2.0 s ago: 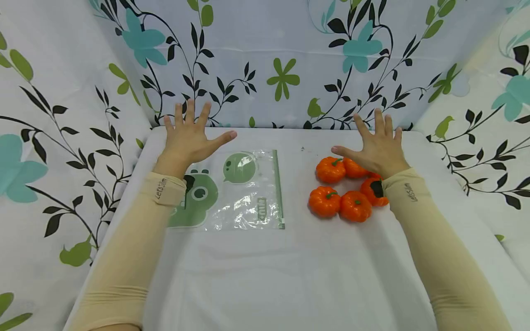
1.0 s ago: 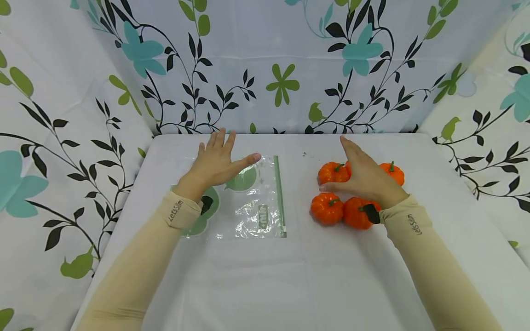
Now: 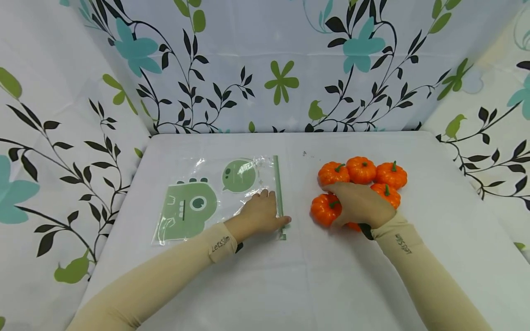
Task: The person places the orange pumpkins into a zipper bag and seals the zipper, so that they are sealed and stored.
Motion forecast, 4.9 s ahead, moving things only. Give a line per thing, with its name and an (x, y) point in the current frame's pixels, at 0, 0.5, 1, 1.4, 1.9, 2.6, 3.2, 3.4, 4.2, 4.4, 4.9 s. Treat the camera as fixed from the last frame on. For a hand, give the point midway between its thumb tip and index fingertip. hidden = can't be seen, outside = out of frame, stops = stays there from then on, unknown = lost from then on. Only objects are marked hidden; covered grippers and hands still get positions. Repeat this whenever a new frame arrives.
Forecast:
clear zipper bag with green dinosaur print: (223, 198) (221, 194) (218, 191) (217, 190) (220, 187) (225, 190) (223, 193) (222, 193) (219, 194) stops
small orange pumpkin: (325, 210) (322, 211) (314, 203) (300, 191) (284, 193) (275, 198) (267, 195) (263, 195) (242, 185) stops
left hand: (275, 206) (272, 213) (264, 213) (262, 205) (258, 199) (266, 204) (267, 205) (265, 203) (265, 205) (264, 205) (263, 201)
right hand: (322, 206) (320, 208) (310, 201) (296, 192) (279, 193) (272, 201) (274, 202) (273, 198) (264, 198) (270, 197) (322, 191)

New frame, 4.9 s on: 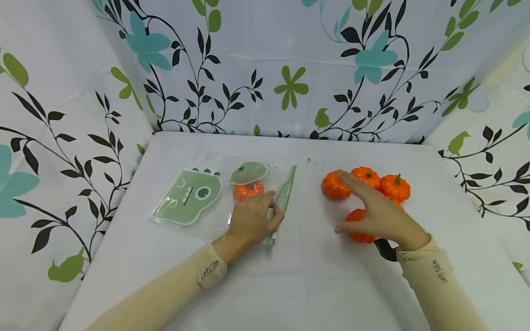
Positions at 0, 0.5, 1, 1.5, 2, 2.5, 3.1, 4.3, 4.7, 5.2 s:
small orange pumpkin: (362, 225) (362, 225) (362, 226) (359, 225) (326, 214) (293, 204) (280, 208) (262, 202) (253, 205) (237, 213)
right hand: (330, 200) (351, 212) (355, 222) (353, 226) (320, 213) (288, 203) (269, 208) (282, 210) (276, 211) (267, 205)

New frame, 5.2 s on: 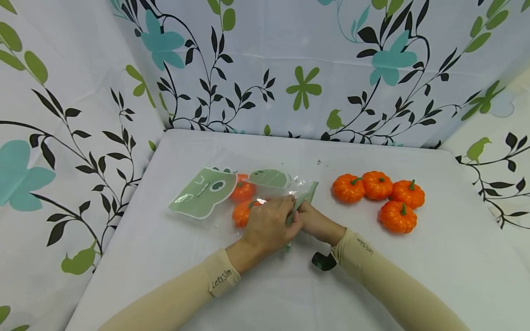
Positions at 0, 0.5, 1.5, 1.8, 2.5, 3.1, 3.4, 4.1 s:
small orange pumpkin: (349, 188) (349, 188) (349, 188) (349, 188) (339, 195) (311, 210) (298, 204) (278, 197)
right hand: (276, 206) (287, 216) (343, 185) (344, 187) (337, 194) (307, 209) (295, 206) (277, 197)

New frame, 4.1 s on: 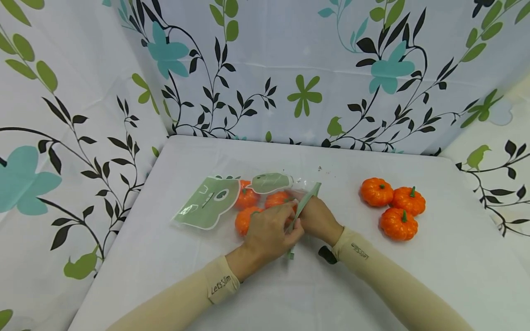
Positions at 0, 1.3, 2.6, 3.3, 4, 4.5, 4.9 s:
small orange pumpkin: (279, 202) (256, 193) (247, 189) stops
right hand: (278, 202) (275, 202) (277, 211) (361, 207) (399, 215) (397, 221) (395, 225)

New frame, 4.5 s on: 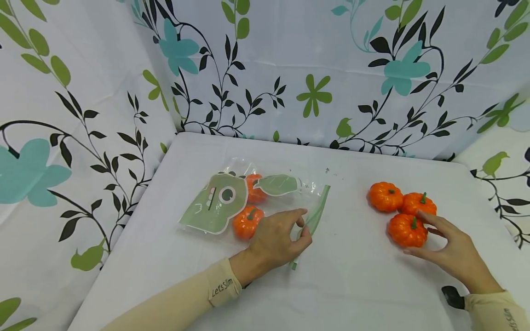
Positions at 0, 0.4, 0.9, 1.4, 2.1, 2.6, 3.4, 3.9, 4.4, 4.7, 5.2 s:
small orange pumpkin: (407, 231) (407, 232) (394, 237) (357, 229) (311, 225) (307, 228) (297, 229) (272, 222) (262, 223) (263, 222) (253, 220)
right hand: (406, 228) (404, 232) (391, 235) (356, 227) (309, 223) (307, 224) (295, 232) (279, 221) (280, 219) (295, 228) unknown

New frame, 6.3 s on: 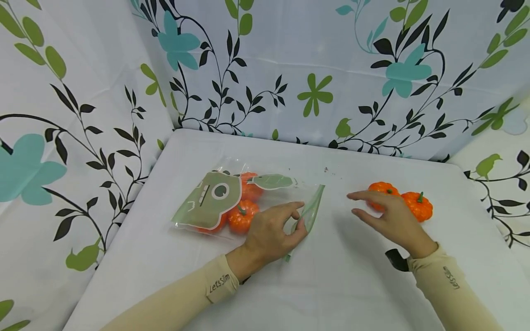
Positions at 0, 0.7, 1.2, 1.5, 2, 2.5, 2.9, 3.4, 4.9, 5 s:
small orange pumpkin: (417, 206) (417, 206) (417, 206) (418, 209) (418, 208) (424, 204) (409, 196) (353, 206) (301, 225) (299, 225)
right hand: (346, 205) (425, 194) (417, 206) (413, 205) (411, 204) (418, 200) (401, 193) (347, 204) (299, 222) (297, 223)

